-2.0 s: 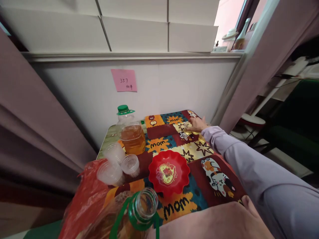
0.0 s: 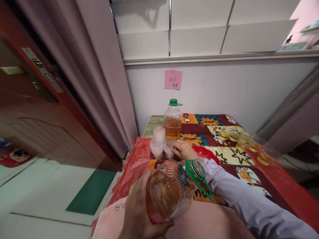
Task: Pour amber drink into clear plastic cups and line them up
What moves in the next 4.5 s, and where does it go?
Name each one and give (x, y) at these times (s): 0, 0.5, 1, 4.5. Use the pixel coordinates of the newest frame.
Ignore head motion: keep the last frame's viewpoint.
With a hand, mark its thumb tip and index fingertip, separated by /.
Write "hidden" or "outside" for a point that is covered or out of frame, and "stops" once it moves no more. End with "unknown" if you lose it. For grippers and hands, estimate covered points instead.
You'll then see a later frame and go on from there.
open plastic bottle with pink label and green handle: (170, 190) (166, 183) (163, 176) (158, 182)
clear plastic cup: (169, 147) (197, 144) (201, 159) (209, 159)
right hand: (171, 150)/(171, 152) (200, 148)/(200, 151) (201, 162)/(199, 160) (198, 158)/(187, 152)

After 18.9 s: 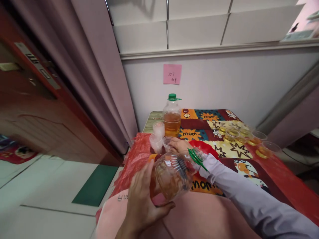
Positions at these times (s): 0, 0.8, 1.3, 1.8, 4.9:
open plastic bottle with pink label and green handle: (172, 175) (169, 176) (169, 174) (167, 172) (164, 176)
clear plastic cup: (168, 143) (177, 129) (194, 152) (202, 154) (202, 154)
left hand: (165, 197)/(152, 162) (166, 197)/(153, 163) (168, 192)/(151, 159) (168, 191)/(150, 156) (148, 180)/(142, 174)
right hand: (169, 149)/(169, 150) (181, 136)/(180, 138) (201, 154)/(200, 158) (208, 175)/(205, 168) (198, 156)/(184, 149)

